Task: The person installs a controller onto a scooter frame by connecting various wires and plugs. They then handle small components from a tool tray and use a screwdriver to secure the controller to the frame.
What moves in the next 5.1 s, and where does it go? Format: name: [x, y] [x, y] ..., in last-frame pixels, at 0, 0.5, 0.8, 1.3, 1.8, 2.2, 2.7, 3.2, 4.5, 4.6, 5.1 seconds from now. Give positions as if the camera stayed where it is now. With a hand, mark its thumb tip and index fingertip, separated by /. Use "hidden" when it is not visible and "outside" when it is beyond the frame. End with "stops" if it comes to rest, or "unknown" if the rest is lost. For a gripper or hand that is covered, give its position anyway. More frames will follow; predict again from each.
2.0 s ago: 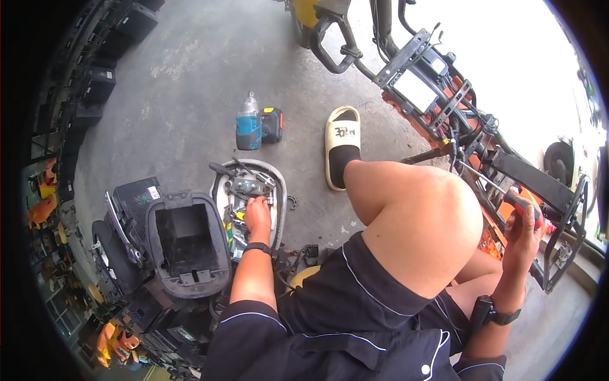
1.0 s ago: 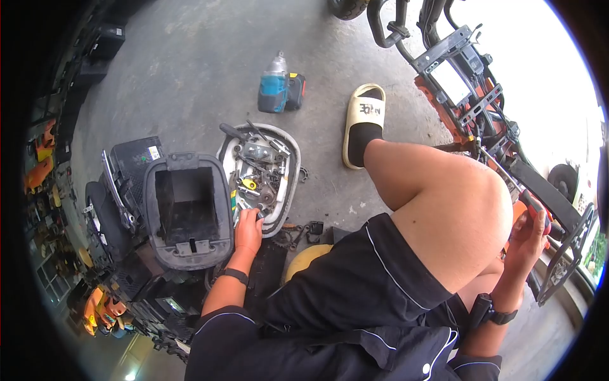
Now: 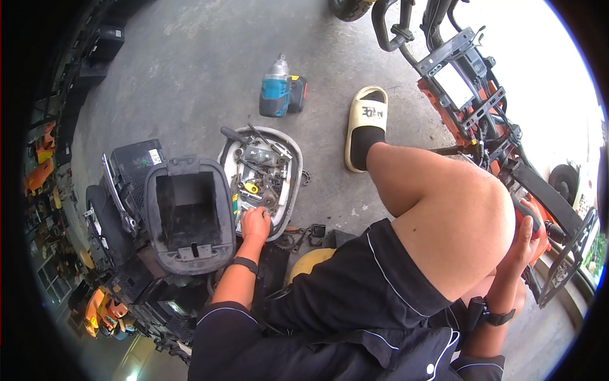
left hand: [267, 215]/[264, 210] [261, 205]/[256, 191] [259, 208]/[251, 190] [256, 210]/[242, 198] [254, 205]/[242, 188] [256, 202]/[243, 188] [253, 197]/[247, 185] [248, 189]/[248, 187] [251, 182]/[249, 184] [253, 177]/[250, 177] [255, 175]/[253, 175]
right hand: [530, 217]/[524, 202] [525, 217]/[519, 202] [518, 216]/[514, 202] [509, 215]/[510, 202] [507, 212]/[499, 198] [512, 216]/[499, 202] [509, 216]/[498, 204] [491, 216]/[487, 205] [485, 212]/[484, 202] [481, 211]/[480, 201] [481, 209]/[477, 197]

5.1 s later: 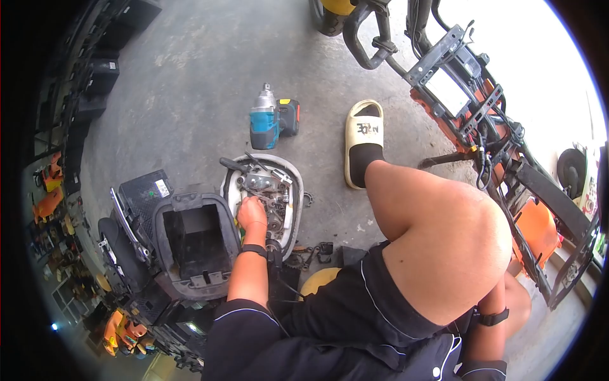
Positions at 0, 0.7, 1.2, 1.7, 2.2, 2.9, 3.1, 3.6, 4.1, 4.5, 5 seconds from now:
red and black screwdriver: hidden hidden hidden hidden [503, 246] [575, 265] hidden hidden [598, 226] hidden [592, 269]
small dark screw: hidden hidden hidden hidden hidden [444, 302] [556, 278] hidden hidden hidden [599, 219]
left hand: [258, 202]/[256, 201] [257, 209]/[256, 205] [257, 209]/[257, 206] [256, 207]/[256, 208] [267, 206]/[267, 203] [427, 312]/[465, 283] [561, 279]/[565, 261] unknown
right hand: [482, 221]/[479, 209] [481, 236]/[490, 221] unknown

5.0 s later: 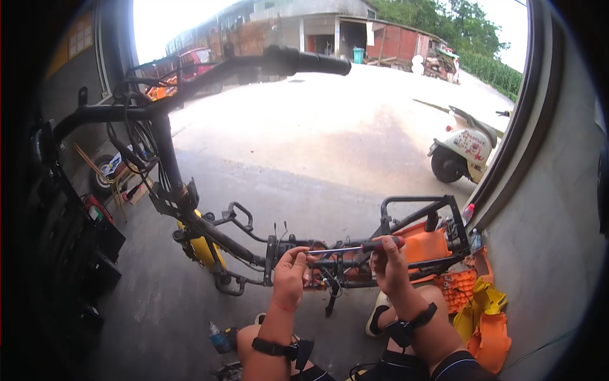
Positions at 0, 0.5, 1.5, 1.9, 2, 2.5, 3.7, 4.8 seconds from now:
red and black screwdriver: [362, 248] [316, 235] [303, 229] [303, 227] [302, 229] [279, 251] [268, 263] [265, 262]
small dark screw: [306, 253] [271, 254] [256, 243] [262, 246] [267, 250] [283, 271] [277, 273] [286, 273]
left hand: [300, 252]/[306, 248] [267, 258]/[271, 253] [253, 246]/[258, 241] [257, 249]/[263, 244] [264, 252]/[269, 248] [280, 274]/[281, 268] [275, 276]/[277, 272] [283, 275]/[285, 271]
right hand: [387, 237]/[377, 240] [335, 217]/[333, 225] [319, 213]/[314, 224] [317, 211]/[315, 220] [314, 212]/[314, 218] [277, 241]/[281, 242] [269, 262]/[271, 256] [262, 264]/[266, 258]

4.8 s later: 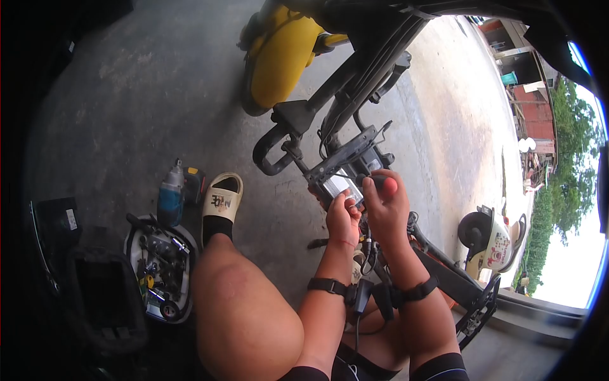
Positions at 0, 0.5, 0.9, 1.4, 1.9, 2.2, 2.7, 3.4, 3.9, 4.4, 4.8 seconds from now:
red and black screwdriver: [369, 183] [365, 182] [364, 179] [364, 176] [363, 174] [363, 173] [362, 175] [367, 181] [364, 170] stops
left hand: [342, 193]/[347, 189] [342, 197]/[348, 192] [342, 194]/[349, 190] [342, 195]/[349, 191] [343, 195]/[348, 191] [343, 195]/[350, 190] [345, 194]/[352, 189] [357, 176]/[370, 182] [352, 169]/[365, 178] [373, 177]/[360, 162] [368, 176]/[358, 158]
right hand: [365, 182]/[375, 176] [359, 176]/[370, 172] [356, 173]/[367, 168] [359, 171]/[371, 163] [363, 176]/[369, 163] [364, 177]/[370, 165] [368, 174]/[374, 164] [369, 176]/[387, 185] [374, 180]/[371, 164] [363, 158]/[386, 172] [364, 173]/[371, 159]

